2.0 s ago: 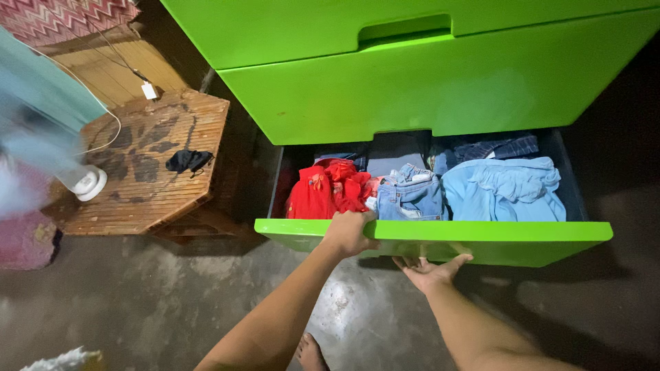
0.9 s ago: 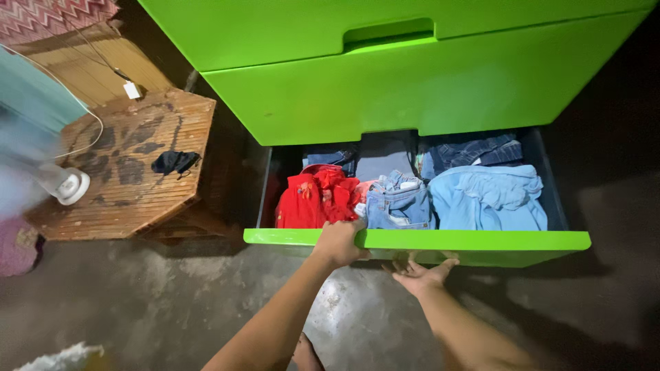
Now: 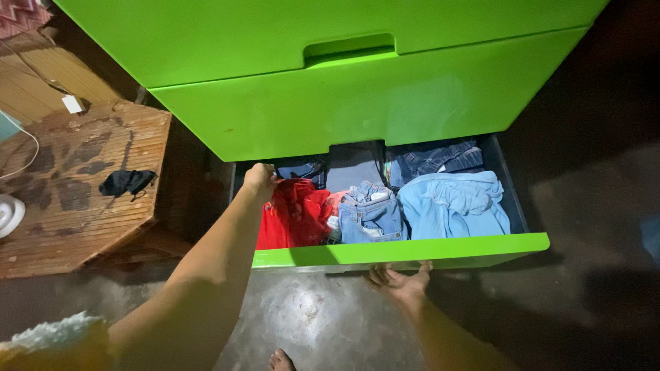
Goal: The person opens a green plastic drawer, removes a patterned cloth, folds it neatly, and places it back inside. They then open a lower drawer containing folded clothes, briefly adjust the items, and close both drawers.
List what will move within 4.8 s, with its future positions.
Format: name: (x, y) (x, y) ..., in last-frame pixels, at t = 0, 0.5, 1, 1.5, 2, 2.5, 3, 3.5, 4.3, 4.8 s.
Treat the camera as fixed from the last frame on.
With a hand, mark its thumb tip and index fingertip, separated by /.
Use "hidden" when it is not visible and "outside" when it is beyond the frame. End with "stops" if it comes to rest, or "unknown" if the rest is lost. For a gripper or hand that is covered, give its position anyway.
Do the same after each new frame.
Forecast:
green plastic drawer: (379, 247) (377, 245) (372, 243) (367, 245) stops
dark blue folded denim shorts: (297, 170) (298, 169) (302, 167) (307, 167) (320, 160) (324, 160) (324, 164) (319, 164) (331, 164) (348, 164)
left hand: (272, 165)/(271, 165) (277, 161)/(279, 165) (286, 160)/(274, 172) (300, 159)/(283, 162) (310, 148)/(315, 148) (314, 153)/(321, 149) (317, 156)/(324, 153) (316, 158)/(326, 157) (313, 156)/(318, 161) (317, 165)/(318, 160)
right hand: (429, 261)/(382, 265) (427, 260)/(382, 264) (430, 265)/(382, 269) (429, 264)/(379, 264) (433, 264)/(381, 264) (421, 262)/(409, 264) (393, 214)/(400, 237) (342, 157)/(340, 153) (355, 140)/(348, 153) (373, 151)/(374, 159)

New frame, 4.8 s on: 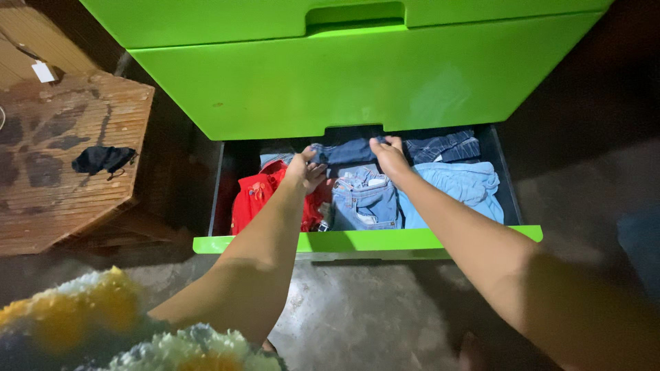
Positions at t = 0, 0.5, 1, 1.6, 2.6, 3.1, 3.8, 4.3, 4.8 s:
light-wash folded denim shorts: (364, 201) (364, 201) (364, 201) (362, 208) (363, 209) (363, 209) (363, 209) (359, 204) (349, 199)
left hand: (314, 152)/(315, 146) (318, 152)/(308, 146) (311, 154)/(317, 153) (319, 233)/(326, 209) (316, 229)/(320, 225) (312, 233)/(309, 228) (347, 225)/(330, 215) (349, 207)/(346, 201) (334, 197)/(330, 189)
right hand: (374, 140)/(373, 148) (374, 154)/(374, 156) (357, 161)/(359, 157) (347, 228)/(334, 209) (352, 225)/(341, 212) (354, 225)/(343, 213) (354, 205)/(357, 169) (358, 196)/(362, 172) (355, 193)/(363, 164)

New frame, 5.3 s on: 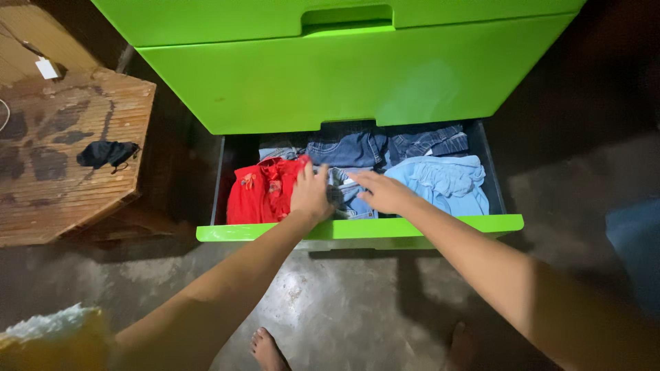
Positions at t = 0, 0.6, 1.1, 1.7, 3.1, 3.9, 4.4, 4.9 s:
left hand: (338, 212)/(322, 166) (353, 219)/(345, 179) (352, 221)/(345, 178) (352, 220)/(344, 179) (351, 218)/(344, 177) (349, 214)/(342, 177) stops
right hand: (359, 197)/(350, 175) (389, 191)/(394, 175) (388, 189)/(395, 177) (394, 183)/(399, 165) (401, 168)/(407, 140) (403, 152)/(405, 132) (414, 157)/(418, 143) (398, 150)/(408, 140)

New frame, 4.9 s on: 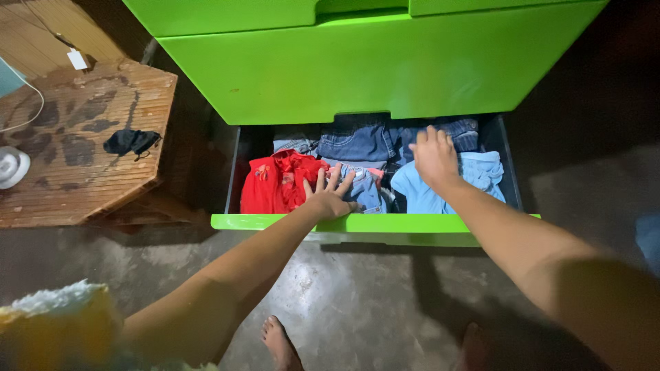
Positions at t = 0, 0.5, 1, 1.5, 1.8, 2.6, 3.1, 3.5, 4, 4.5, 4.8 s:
left hand: (361, 208)/(354, 173) (361, 208)/(353, 173) (354, 203)/(348, 168) (341, 210)/(321, 182) (346, 244)/(328, 194) (352, 246)/(326, 197) (340, 244)/(336, 202) stops
right hand: (412, 146)/(422, 136) (437, 141)/(461, 118) (433, 149)/(454, 129) (428, 185)/(441, 162) (423, 211)/(428, 191) (404, 244)/(412, 207) (407, 242)/(410, 207) (408, 242)/(410, 207) (408, 241)/(409, 210) (410, 235)/(411, 207) (410, 234)/(411, 206)

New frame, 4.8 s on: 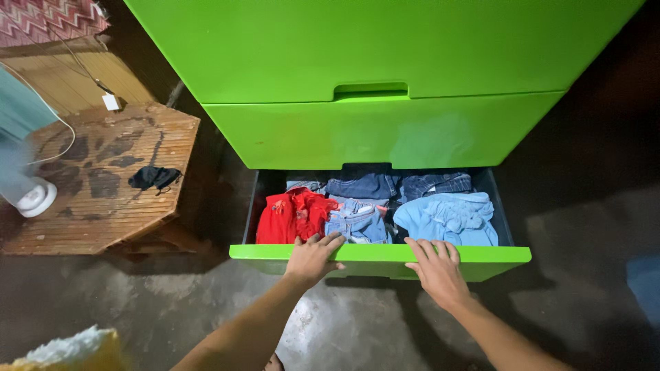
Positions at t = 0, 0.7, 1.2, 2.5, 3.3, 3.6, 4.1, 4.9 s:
green plastic drawer: (378, 249) (376, 248) (378, 246) (378, 240) (376, 237) stops
left hand: (342, 269)/(342, 236) (340, 265)/(340, 239) (341, 263)/(339, 237) (340, 257)/(342, 231) (340, 254)/(343, 228) (340, 252)/(343, 227) (340, 248)/(354, 213) (339, 244)/(356, 227)
right hand: (408, 264)/(409, 238) (407, 262)/(408, 237) (409, 258)/(409, 233) (409, 252)/(409, 229) (409, 250)/(408, 228) (408, 249)/(408, 226) (409, 247)/(397, 222) (413, 247)/(397, 225)

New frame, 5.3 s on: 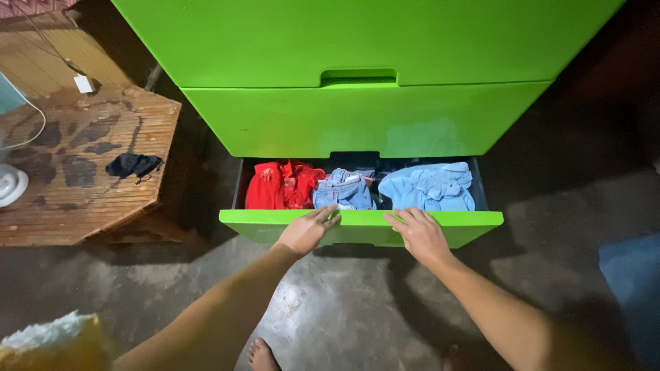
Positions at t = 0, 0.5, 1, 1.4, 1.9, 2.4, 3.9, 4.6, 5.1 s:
green plastic drawer: (360, 216) (360, 217) (361, 214) (362, 205) (362, 200) (362, 194) (359, 186) stops
left hand: (317, 232)/(337, 216) (320, 227)/(337, 215) (320, 223)/(337, 212) (324, 212)/(339, 202) (323, 208)/(339, 198) (324, 201)/(339, 192) (326, 192)/(335, 180) (349, 232)/(352, 191) (341, 227)/(352, 190)
right hand: (405, 233)/(387, 213) (403, 232)/(387, 214) (406, 229)/(387, 212) (406, 219)/(388, 202) (406, 213)/(388, 196) (405, 206)/(387, 190) (384, 194)/(385, 172) (373, 218)/(381, 189) (379, 218)/(381, 190)

